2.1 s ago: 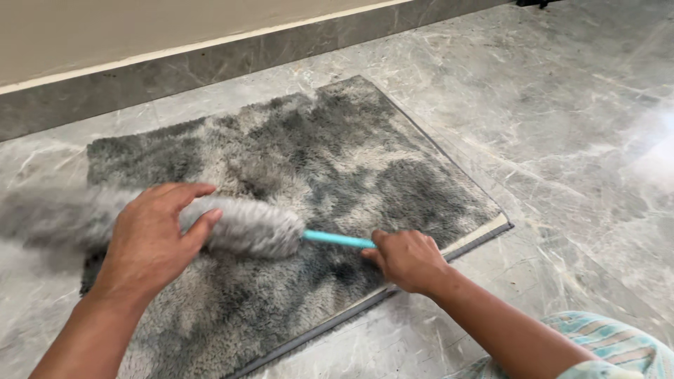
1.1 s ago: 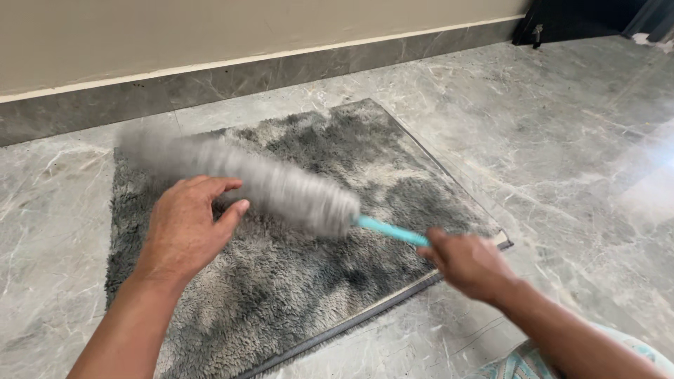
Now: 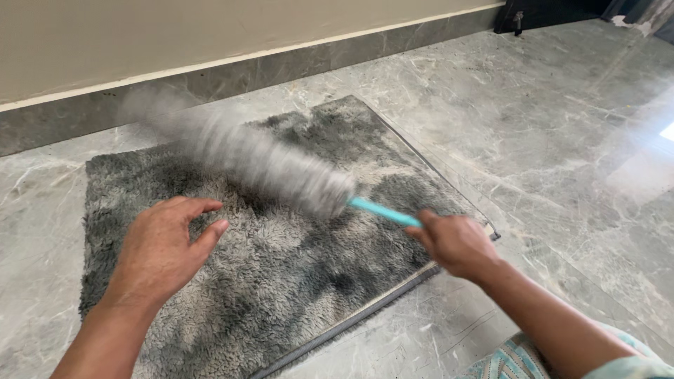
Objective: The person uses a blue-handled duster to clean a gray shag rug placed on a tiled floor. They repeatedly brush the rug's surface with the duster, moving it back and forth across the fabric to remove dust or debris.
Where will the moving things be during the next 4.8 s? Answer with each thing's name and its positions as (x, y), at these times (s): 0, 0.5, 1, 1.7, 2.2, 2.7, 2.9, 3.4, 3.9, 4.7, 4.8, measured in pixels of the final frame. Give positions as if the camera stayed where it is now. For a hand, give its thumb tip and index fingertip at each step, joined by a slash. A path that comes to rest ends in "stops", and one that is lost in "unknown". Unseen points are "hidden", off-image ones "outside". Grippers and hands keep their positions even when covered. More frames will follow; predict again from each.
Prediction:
gray fluffy duster with blue handle: (305, 183) (438, 164) (399, 110) (408, 152) (268, 193) (322, 186) (393, 155) (205, 250) (377, 165) (218, 280) (248, 243)
left hand: (227, 227)/(219, 207) (223, 226)/(215, 208) (223, 227)/(217, 209) (233, 233)/(222, 214) (225, 218)/(208, 179) (220, 224)/(211, 200) (220, 224)/(212, 202) (218, 223)/(209, 189) (217, 223)/(208, 196) (222, 225)/(216, 211) (222, 226)/(217, 212)
right hand: (414, 228)/(423, 233) (480, 220)/(487, 245) (459, 198)/(462, 199) (452, 211)/(460, 223) (379, 252)/(386, 250) (407, 235)/(417, 242) (436, 215)/(444, 239) (355, 274)/(369, 271) (438, 219)/(449, 239) (360, 280)/(375, 280) (378, 260)/(390, 263)

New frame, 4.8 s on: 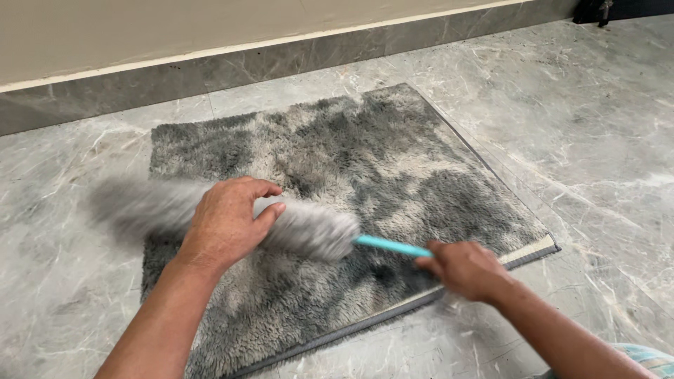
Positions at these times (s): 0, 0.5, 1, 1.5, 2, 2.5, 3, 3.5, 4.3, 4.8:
gray fluffy duster with blue handle: (297, 228) (491, 149) (245, 291) (427, 165) (300, 223) (507, 159) (349, 203) (417, 177) (386, 161) outside
gray mottled shag rug: (332, 200) (332, 200) (332, 200) (332, 200) (332, 200) (332, 200) (332, 200) (339, 216) (348, 198) (379, 123)
left hand: (283, 209)/(278, 195) (285, 208)/(280, 196) (289, 205)/(286, 198) (287, 209)/(282, 200) (291, 213)/(288, 203) (290, 226)/(284, 212) (338, 361)/(336, 270) (330, 299)/(334, 277) (278, 246)/(283, 249) (199, 33)/(200, 45)
right hand: (424, 262)/(435, 266) (508, 217)/(510, 245) (391, 286)/(410, 285) (484, 223)/(498, 244) (421, 263)/(432, 269) (522, 226)/(523, 253) (430, 277)/(438, 267) (460, 280)/(480, 241) (497, 223)/(478, 216) (568, 1)/outside

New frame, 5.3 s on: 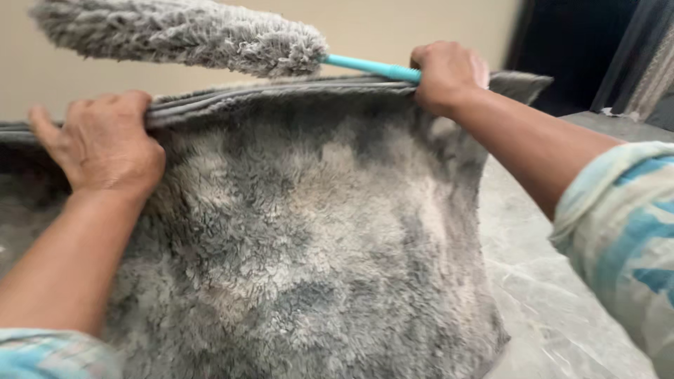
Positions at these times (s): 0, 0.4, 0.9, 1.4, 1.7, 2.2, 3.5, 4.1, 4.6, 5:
gray fluffy duster with blue handle: (258, 45) (267, 114) (302, 270) (301, 273) (316, 276) (235, 293) (213, 357) (392, 216) outside (317, 260)
gray mottled shag rug: (284, 242) (292, 318) (292, 318) (292, 304) (298, 308) (300, 296) stops
left hand: (141, 145)/(149, 112) (198, 218)/(179, 179) outside/(252, 330) outside/(275, 349) outside (228, 320)/(202, 271) (217, 326)/(206, 287) (219, 326)/(206, 288) (214, 317)/(202, 278) (207, 308)/(194, 270)
right hand: (422, 94)/(416, 79) (392, 182)/(398, 171) (400, 348)/(409, 325) (413, 368)/(406, 321) (428, 350)/(424, 327) outside outside (431, 289)/(442, 313) outside (375, 347)/(385, 369)

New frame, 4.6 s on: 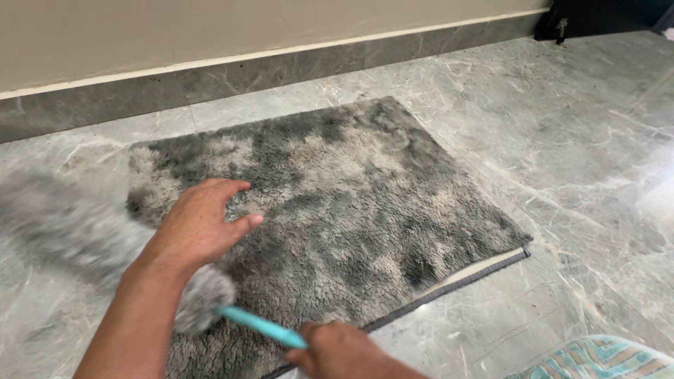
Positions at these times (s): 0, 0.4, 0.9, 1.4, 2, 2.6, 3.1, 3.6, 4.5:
gray fluffy duster with blue handle: (179, 291) (343, 187) (427, 183) (133, 265) (442, 160) (156, 244) (380, 173) (390, 188) (371, 173)
left hand: (261, 221)/(246, 186) (258, 212)/(241, 177) (262, 208)/(245, 173) (262, 213)/(248, 181) (263, 209)/(248, 176) (263, 214)/(250, 183) stops
right hand: (295, 347)/(311, 335) (390, 267)/(395, 285) (431, 266)/(427, 288) (270, 331)/(287, 326) (442, 220)/(440, 237) (231, 341)/(250, 333) (411, 251)/(413, 267) (385, 274)/(383, 287) (409, 248)/(411, 265)

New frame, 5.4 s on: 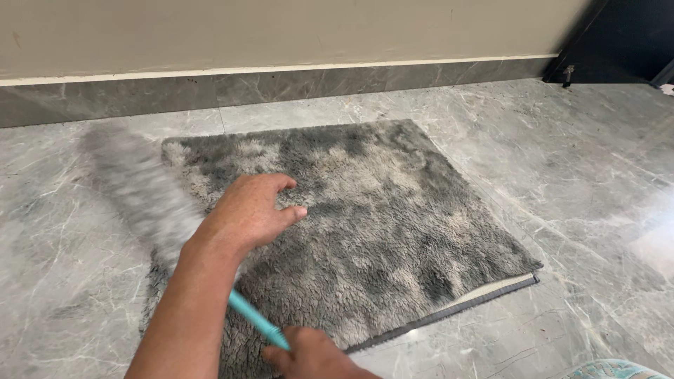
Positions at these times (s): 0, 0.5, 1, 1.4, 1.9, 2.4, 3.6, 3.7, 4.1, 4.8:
gray fluffy duster with blue handle: (184, 245) (367, 194) (447, 196) (223, 223) (334, 208) (444, 207) (469, 199) (457, 196) (238, 276) (399, 206)
left hand: (306, 213)/(293, 187) (302, 210)/(288, 183) (305, 211)/(292, 185) (303, 215)/(292, 192) (304, 215)/(292, 190) (303, 215)/(290, 189) (304, 217)/(292, 193) (304, 218)/(292, 193) (301, 225)/(292, 201) (309, 226)/(298, 202)
right hand: (274, 349)/(290, 346) (409, 273)/(411, 291) (434, 267)/(430, 288) (291, 340)/(306, 335) (389, 296)/(395, 312) (434, 288)/(429, 307) (454, 266)/(449, 285) (445, 269)/(441, 289) (347, 344)/(360, 330) (483, 259)/(483, 283)

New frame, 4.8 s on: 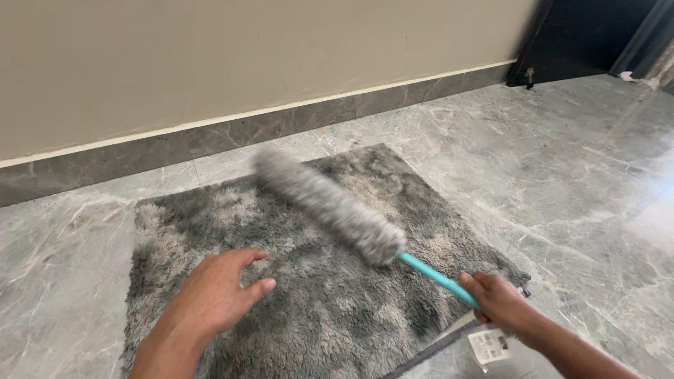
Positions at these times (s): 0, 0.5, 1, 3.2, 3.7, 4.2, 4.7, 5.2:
gray fluffy duster with blue handle: (373, 237) (294, 262) hidden (327, 231) (327, 245) (295, 247) (354, 229) (266, 269)
left hand: (272, 285)/(261, 258) (276, 295)/(266, 267) (272, 300)/(264, 275) (277, 283)/(269, 250) (279, 282)/(270, 249) (272, 282)/(263, 250) stops
right hand: (462, 281)/(466, 305) (378, 357)/(379, 331) unknown

